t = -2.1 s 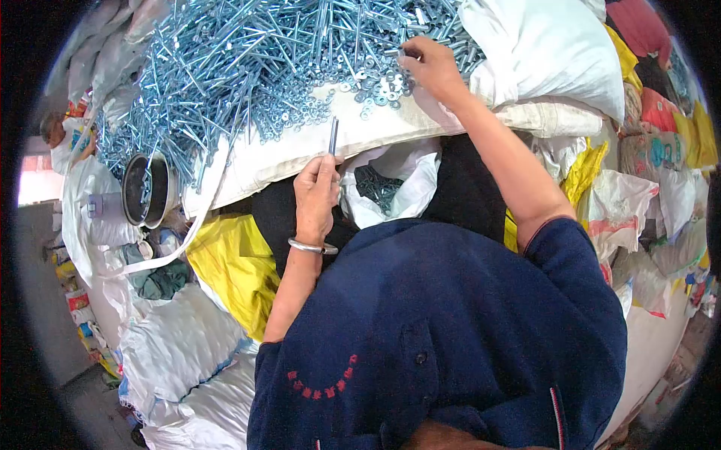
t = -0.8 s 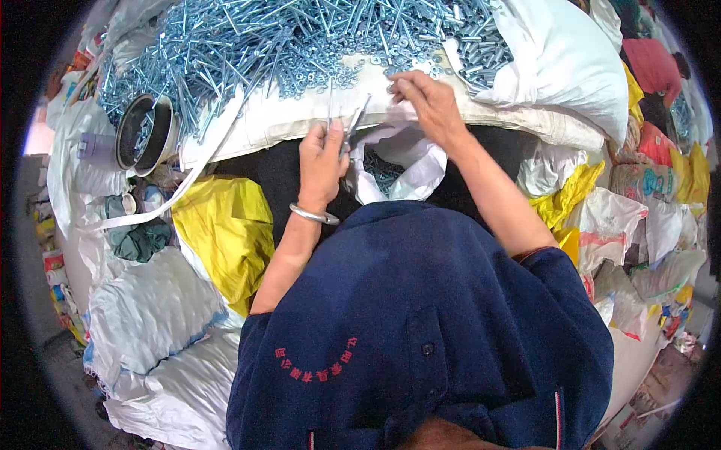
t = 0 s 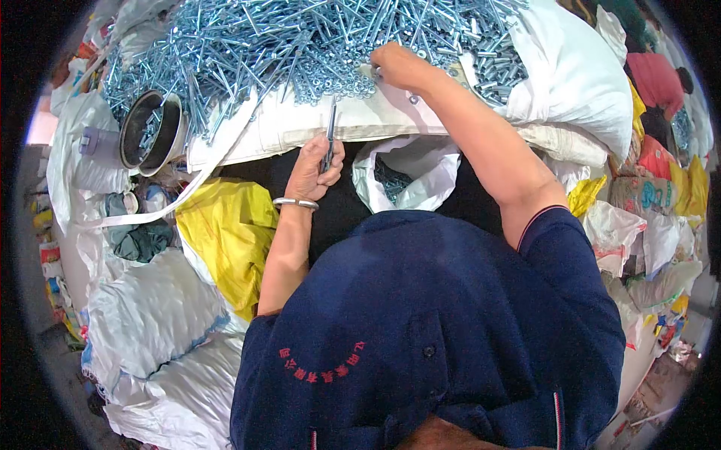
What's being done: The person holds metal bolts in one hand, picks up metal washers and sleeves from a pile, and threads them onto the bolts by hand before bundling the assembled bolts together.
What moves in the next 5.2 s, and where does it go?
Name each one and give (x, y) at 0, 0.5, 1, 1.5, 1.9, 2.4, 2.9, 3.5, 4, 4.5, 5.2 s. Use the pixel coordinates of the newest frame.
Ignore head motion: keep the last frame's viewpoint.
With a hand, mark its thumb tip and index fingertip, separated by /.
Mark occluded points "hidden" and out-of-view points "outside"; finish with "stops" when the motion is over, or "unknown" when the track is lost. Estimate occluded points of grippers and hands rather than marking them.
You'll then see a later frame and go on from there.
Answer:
long metal bolt: (330, 128) (341, 127) (344, 127) (346, 124) (348, 125) (349, 123) (347, 123) (345, 123) (346, 118) stops
long metal bolt: (332, 133) (345, 130) (347, 130) (352, 130) (361, 128) (362, 128) (361, 125) (358, 128) (360, 122) stops
left hand: (321, 138)/(335, 148) (335, 136)/(346, 149) (337, 136)/(348, 150) (343, 137)/(350, 150) (353, 140)/(354, 149) (354, 137)/(355, 147) stops
right hand: (383, 69)/(378, 66) (377, 69)/(372, 67) (384, 71)/(381, 68) (375, 98)/(374, 88) (370, 117)/(367, 103) (377, 117)/(368, 100) (374, 113)/(372, 94) (373, 116)/(363, 105) (367, 64)/(363, 57) (371, 66)/(368, 62) (367, 105)/(365, 100)

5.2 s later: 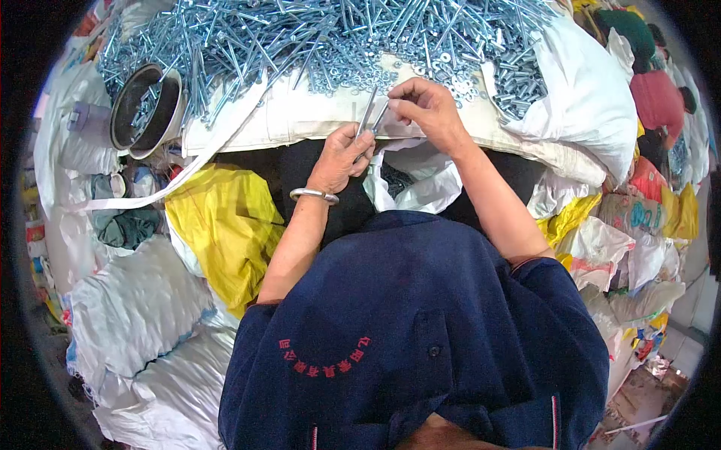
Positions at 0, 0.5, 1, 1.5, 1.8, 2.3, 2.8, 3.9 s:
long metal bolt: (366, 114) (383, 135) (423, 122) (416, 66) (412, 66) (419, 50) (417, 52) (428, 56)
long metal bolt: (379, 120) (396, 150) (419, 153) (430, 80) (419, 90) (422, 78) (419, 87) (423, 85)
left hand: (368, 132)/(370, 141) (381, 150)/(374, 166) (412, 120)/(413, 132) (425, 67)/(428, 68) (423, 75)/(412, 82) (426, 71)/(405, 75) (429, 67)/(403, 71) (433, 67)/(409, 68)
right hand: (392, 105)/(390, 98) (414, 132)/(412, 139) (432, 133)/(422, 131) (431, 90)/(427, 83) (413, 99)/(417, 90) (442, 78)/(416, 70) (415, 94)/(422, 83) (443, 74)/(423, 59)

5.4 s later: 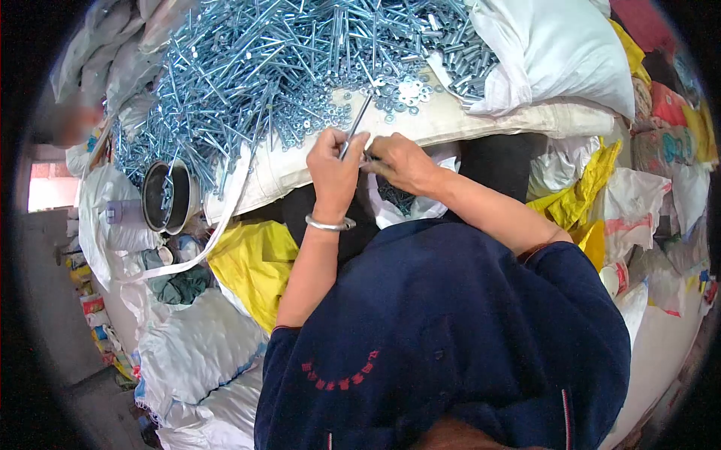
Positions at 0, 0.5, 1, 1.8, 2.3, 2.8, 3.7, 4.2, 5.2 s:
long metal bolt: (356, 124) (353, 151) (356, 158) (365, 155) (368, 159) (379, 160) (307, 175) (317, 169) (320, 168)
long metal bolt: (367, 161) (367, 207) (370, 213) hidden hidden hidden hidden hidden hidden
small metal sleeve: hidden hidden hidden hidden (416, 72) (395, 138) hidden hidden hidden
left hand: (365, 137)/(345, 145) (351, 154)/(361, 157) (356, 169)/(369, 166) (361, 168)/(376, 169) (364, 168)/(376, 171) (372, 178)/(382, 180) (300, 180)/(327, 182) (310, 176)/(336, 181) (316, 177)/(337, 181)
right hand: (369, 164)/(377, 154) (529, 273)/(496, 249) (489, 287)/(460, 273) (419, 56)/(414, 53) (415, 78)/(414, 72) (404, 128)/(397, 132) (388, 134)/(386, 134) (380, 131)/(375, 127) (371, 127)/(370, 124)

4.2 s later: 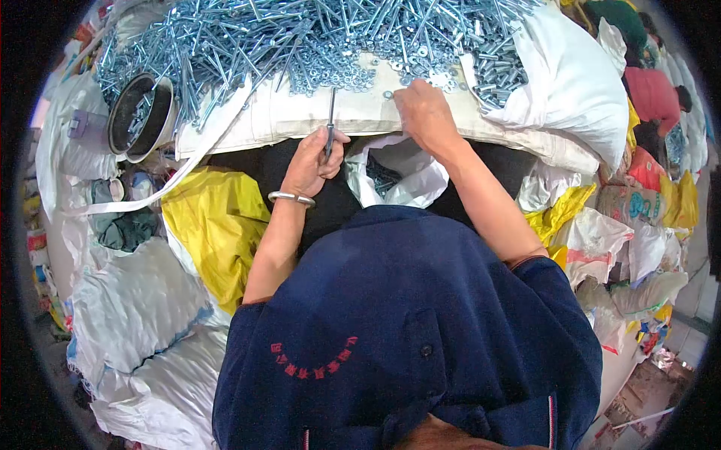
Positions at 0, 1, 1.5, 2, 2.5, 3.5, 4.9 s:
long metal bolt: (330, 121) (334, 121) (336, 121) (336, 121) (344, 121) (361, 122) (371, 112)
small metal washer: (388, 94) (389, 94) (390, 95) (367, 78) (367, 85) (355, 131) hidden
left hand: (321, 127)/(344, 140) (326, 129)/(347, 140) (327, 131)/(347, 142) (329, 130)/(348, 141) (335, 132)/(352, 144) (346, 129)/(365, 143) (361, 128)/(365, 126)
right hand: (405, 105)/(400, 99) (395, 98)/(394, 95) (395, 100)/(395, 98) (369, 85)/(367, 79) (377, 89)/(374, 82) (386, 70)/(379, 62) (366, 118)/(360, 120)

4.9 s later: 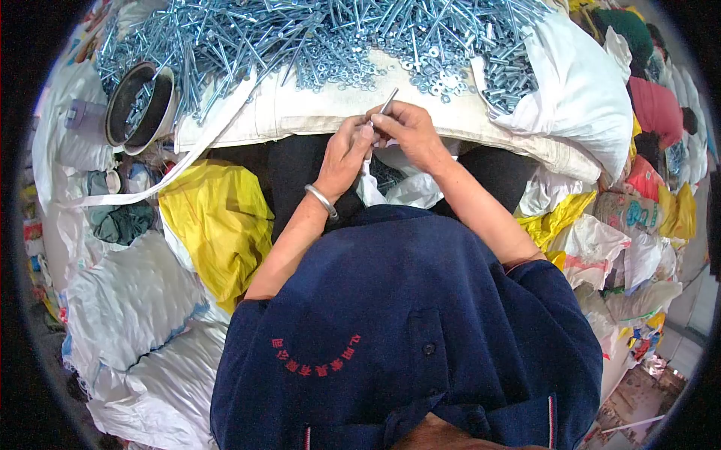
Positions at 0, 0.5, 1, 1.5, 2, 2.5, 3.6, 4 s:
long metal bolt: (381, 111) (375, 73) (382, 74) (384, 76) (388, 75) (389, 74) (398, 159) hidden
left hand: (371, 127)/(373, 126) (387, 69)/(391, 61) (391, 67)/(381, 65) (396, 65)/(380, 65) (400, 66)/(383, 66) (401, 71)/(389, 69) (390, 141)/(380, 135) (213, 100)/(207, 99)
right hand: (376, 118)/(369, 119) (376, 86)/(379, 80) (399, 68)/(385, 61) (407, 75)/(401, 60) (426, 63)/(418, 48) (424, 68)/(418, 49) (398, 174)/(400, 168) (403, 177)/(403, 167)

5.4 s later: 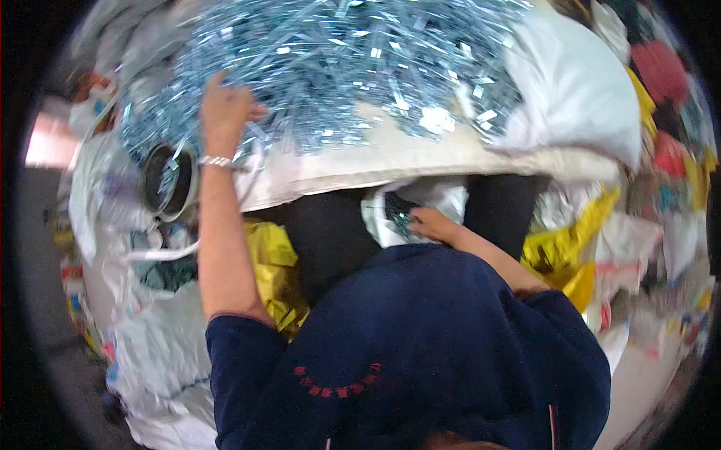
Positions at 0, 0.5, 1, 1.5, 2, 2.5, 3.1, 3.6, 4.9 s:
long metal bolt: hidden hidden (234, 83) (237, 95) (216, 137) (235, 104) (243, 107) (246, 108) (261, 114)
handful of metal bolts: hidden hidden hidden hidden hidden (249, 64) (253, 73) (257, 72) (370, 82)
left hand: (247, 90)/(228, 71) (249, 101)/(236, 87) (251, 103)/(235, 96) (252, 114)/(243, 104) (199, 128)/(216, 123) (250, 103)/(263, 95) (255, 101)/(267, 95) (256, 101)/(268, 94) (269, 99)/(274, 93)
right hand: (408, 230)/(412, 221) (410, 230)/(412, 223) (389, 217)/(385, 215) (269, 70)/(254, 58) (255, 68)/(233, 52) (259, 76)/(232, 47) (254, 78)/(227, 56) (258, 71)/(236, 59) (365, 44)/(364, 46)

